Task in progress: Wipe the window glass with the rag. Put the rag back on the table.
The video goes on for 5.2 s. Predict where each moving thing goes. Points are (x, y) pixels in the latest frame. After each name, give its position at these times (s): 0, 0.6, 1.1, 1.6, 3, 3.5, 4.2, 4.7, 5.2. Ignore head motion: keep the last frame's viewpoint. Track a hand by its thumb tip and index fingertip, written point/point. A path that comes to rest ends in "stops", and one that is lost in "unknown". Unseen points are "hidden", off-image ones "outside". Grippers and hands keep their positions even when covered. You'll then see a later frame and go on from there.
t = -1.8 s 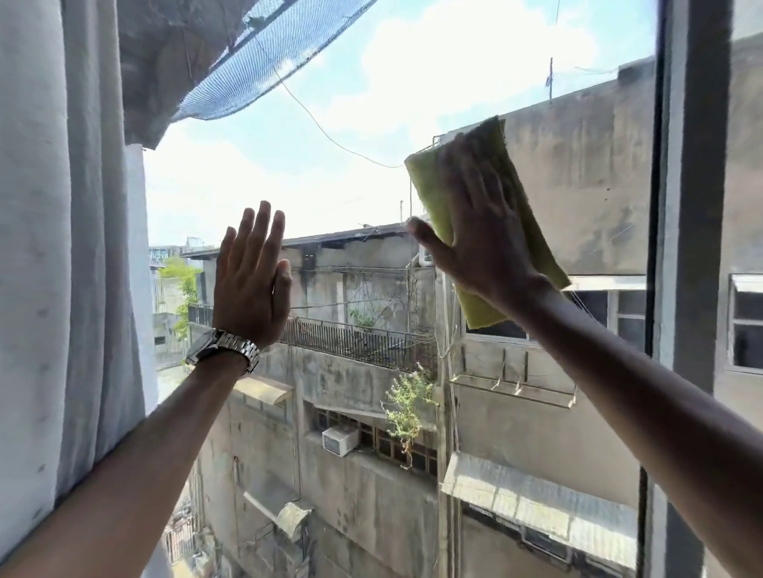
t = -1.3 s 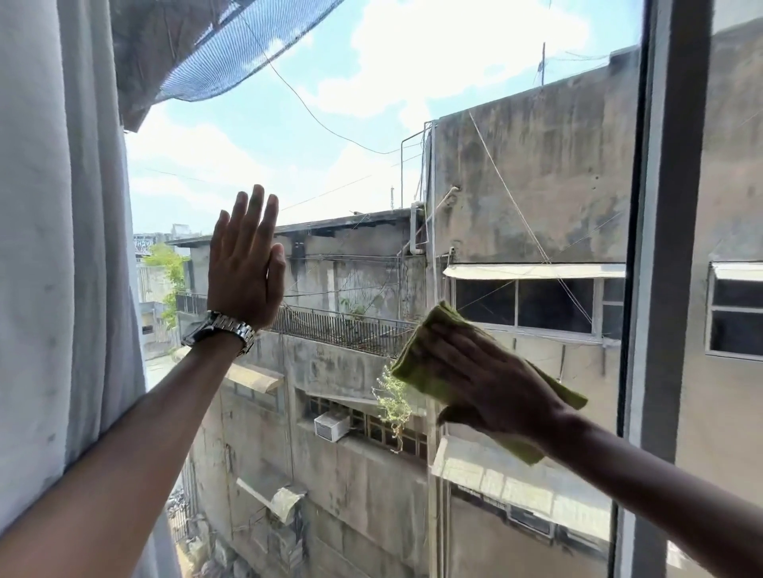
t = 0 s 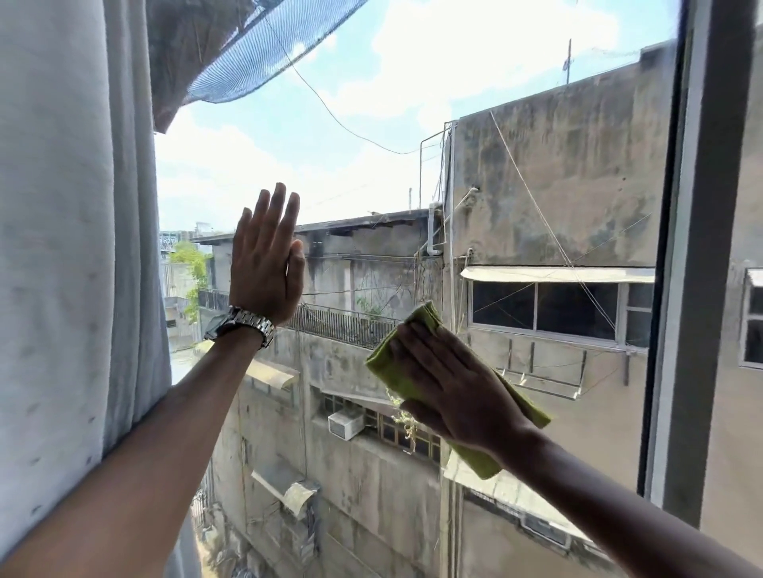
green folded rag: (453, 389) (513, 274) (413, 230) (376, 343) (407, 296) (429, 213) (421, 337) outside hidden
left hand: (294, 242)/(290, 195) (294, 244)/(288, 197) (293, 244)/(287, 197) (285, 242)/(270, 193) (282, 239)/(277, 196) (286, 241)/(279, 200) (364, 319)/(347, 301) outside unknown
right hand: (402, 392)/(401, 334) (459, 262)/(480, 198) (371, 209)/(398, 151) (337, 332)/(351, 278) (355, 295)/(364, 235) (389, 201)/(413, 140) (431, 287)/(408, 238) outside unknown

